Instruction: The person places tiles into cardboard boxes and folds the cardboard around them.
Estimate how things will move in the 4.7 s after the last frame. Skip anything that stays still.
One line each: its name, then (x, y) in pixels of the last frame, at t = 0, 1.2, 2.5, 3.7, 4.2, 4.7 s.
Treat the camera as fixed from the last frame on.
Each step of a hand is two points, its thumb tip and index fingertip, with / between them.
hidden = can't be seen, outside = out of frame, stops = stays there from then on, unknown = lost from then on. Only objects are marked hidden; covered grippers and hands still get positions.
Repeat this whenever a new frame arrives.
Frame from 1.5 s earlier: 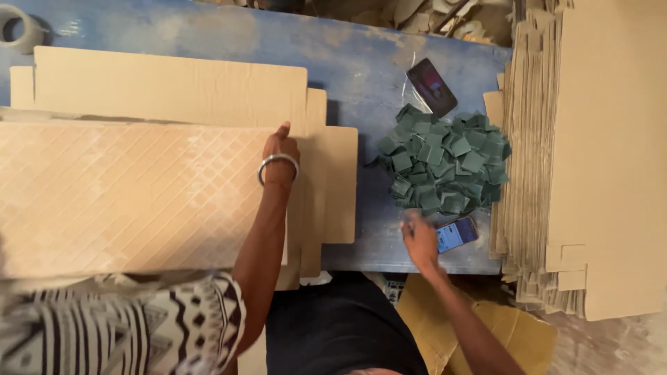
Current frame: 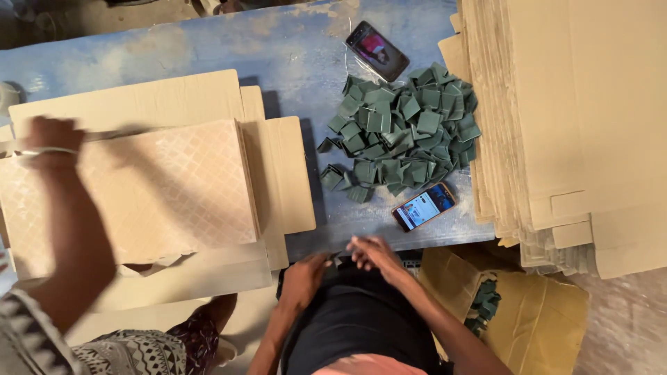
die-cut cardboard box blank: (141, 187) (141, 187) (141, 187) (160, 189) stops
green plastic corner protector: (336, 260) (250, 281) outside (36, 281) (28, 281) hidden
green plastic corner protector: hidden (346, 236) (286, 229) (296, 227) (296, 222) hidden
left hand: (328, 265)/(329, 255) (245, 276)/(245, 272) outside (21, 282)/(41, 282) (16, 280)/(22, 274) (26, 284)/outside
right hand: (354, 240)/(353, 247) (346, 238)/(346, 236) (279, 234)/(284, 235) (290, 230)/(294, 233) (287, 228)/(296, 227) (302, 225)/(312, 206)

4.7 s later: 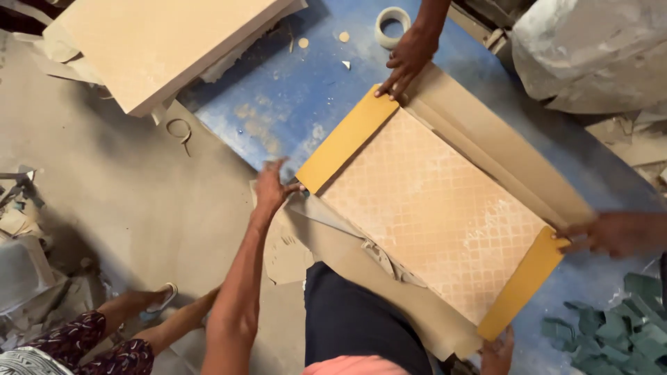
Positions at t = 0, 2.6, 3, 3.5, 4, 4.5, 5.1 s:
die-cut cardboard box blank: (427, 211) (432, 245) (485, 187) (595, 139) hidden hidden hidden
die-cut cardboard box blank: hidden hidden outside outside outside outside (470, 274)
stack of beige tiles: (427, 211) (435, 237) (490, 188) (601, 133) hidden hidden hidden
left hand: (298, 187)/(280, 159) (390, 251)/(370, 217) (458, 289)/(454, 240) outside/(435, 355) (448, 374)/(439, 356) outside (376, 307)/(370, 295)
right hand: (484, 333)/(500, 325) (510, 366)/(499, 353) (532, 370)/(521, 352) outside outside outside outside

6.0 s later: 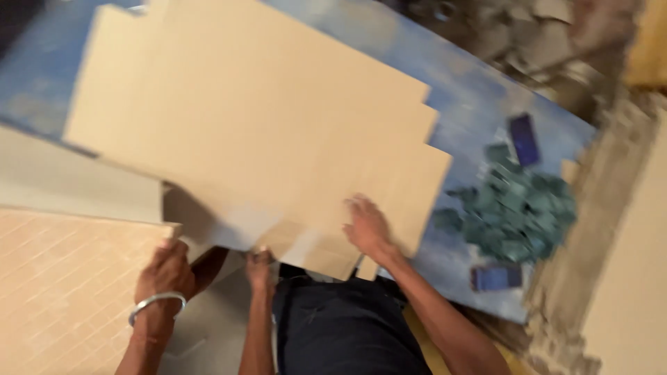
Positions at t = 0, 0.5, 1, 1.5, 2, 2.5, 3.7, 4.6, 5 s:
die-cut cardboard box blank: (266, 130) (302, 128) (302, 128) (302, 128) (302, 128) (302, 128) (302, 128) (302, 128) (296, 141)
green plastic corner protector: hidden hidden (470, 228) (438, 272) (407, 295) (384, 287) (128, 128) (133, 146) (126, 150)
green plastic corner protector: hidden hidden hidden hidden (484, 209) (469, 232) (401, 236) (400, 234) (395, 234)
left hand: (266, 247)/(257, 244) (327, 174)/(315, 177) (393, 126)/(389, 126) (448, 266)/(439, 261) (409, 300)/(414, 292) (390, 296)/(386, 281) (132, 125)/(129, 146) (131, 137)/(131, 156) (117, 142)/(120, 156)
right hand: (345, 227)/(349, 201) (462, 224)/(467, 217) (480, 230)/(484, 229) (447, 278)/(440, 275) (488, 215)/(491, 223) (473, 235)/(479, 241) (395, 235)/(393, 235) (395, 234)/(392, 232) (394, 233)/(389, 237)

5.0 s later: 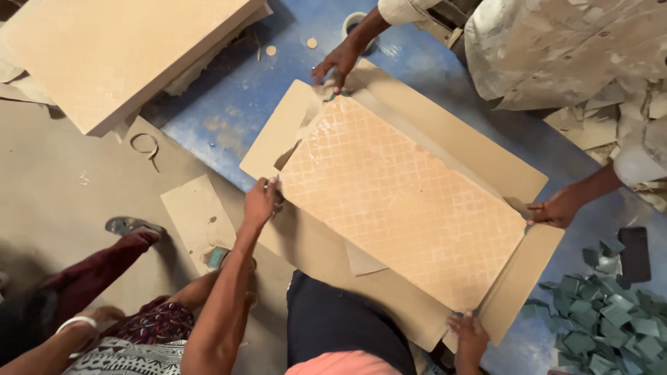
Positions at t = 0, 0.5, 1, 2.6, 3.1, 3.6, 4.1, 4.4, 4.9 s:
die-cut cardboard box blank: (401, 206) (404, 209) (401, 221) (385, 203) (530, 249) outside outside outside hidden
stack of beige tiles: (402, 203) (402, 203) (402, 203) (392, 208) (442, 218) (504, 231) (504, 231) (504, 231) hidden
left hand: (276, 180)/(271, 188) (271, 193)/(250, 183) (300, 214)/(294, 191) unknown
right hand: (469, 312)/(461, 313) (472, 321)/(474, 321) (457, 328)/(475, 315) (450, 326)/(447, 321) (495, 369)/(486, 353) outside outside outside outside

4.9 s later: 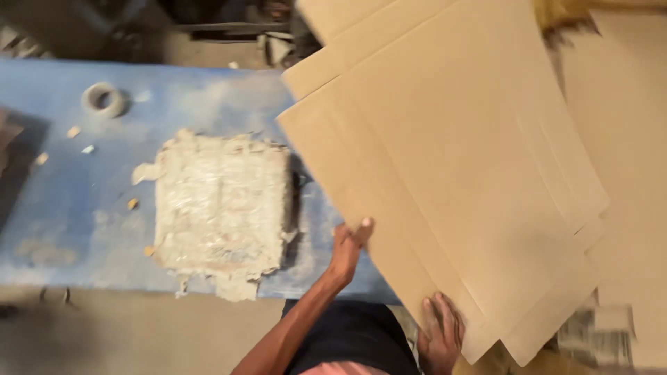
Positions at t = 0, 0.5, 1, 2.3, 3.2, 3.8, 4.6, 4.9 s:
die-cut cardboard box blank: (459, 167) (195, 190) (201, 188) (227, 188) stops
green plastic corner protector: hidden hidden hidden (416, 204) (413, 274) (392, 291) (303, 307) (312, 321)
green plastic corner protector: hidden hidden hidden hidden (449, 271) (413, 282) (382, 303) (383, 308)
left hand: (366, 217)/(369, 235) (185, 284)/(196, 283) (249, 276)/(222, 271) (291, 289)/(251, 293) (408, 274)/(405, 271) (399, 280)/(398, 281) (297, 307)/(295, 305) (306, 316)/(303, 313)
right hand: (424, 315)/(427, 296) (274, 306)/(262, 285) (269, 247)/(266, 229) (420, 200)/(428, 194) (457, 265)/(452, 255) (417, 272)/(420, 268) (389, 300)/(389, 287) (391, 314)/(380, 306)

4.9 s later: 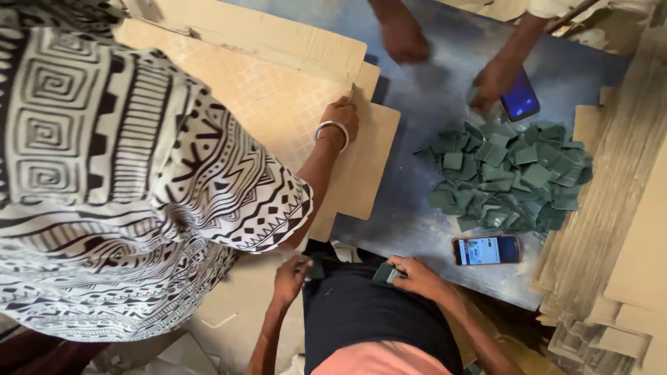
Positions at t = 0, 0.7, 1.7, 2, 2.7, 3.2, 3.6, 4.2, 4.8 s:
die-cut cardboard box blank: (261, 115) (261, 115) (261, 115) (261, 115) (261, 115) (261, 115) (261, 115) (261, 115) (265, 140)
green plastic corner protector: (315, 268) (307, 222) (110, 123) (116, 125) (129, 139) (150, 147) (143, 145) (141, 140) hidden
green plastic corner protector: (387, 274) (405, 237) (378, 222) (386, 230) (378, 240) (384, 229) (368, 238) (364, 227) (381, 235)
left hand: (311, 262)/(308, 259) (302, 222)/(299, 222) (110, 120)/(109, 128) (116, 124)/(120, 131) (129, 129)/(141, 161) (149, 138)/(158, 160) (143, 133)/(152, 159) (137, 132)/(137, 145) (125, 153)/(97, 138)
right hand: (393, 281)/(384, 271) (405, 237)/(405, 237) (384, 217)/(385, 215) (391, 223)/(387, 227) (384, 221)/(383, 222) (393, 215)/(388, 220) (378, 220)/(372, 227) (370, 216)/(368, 219) (381, 239)/(387, 244)

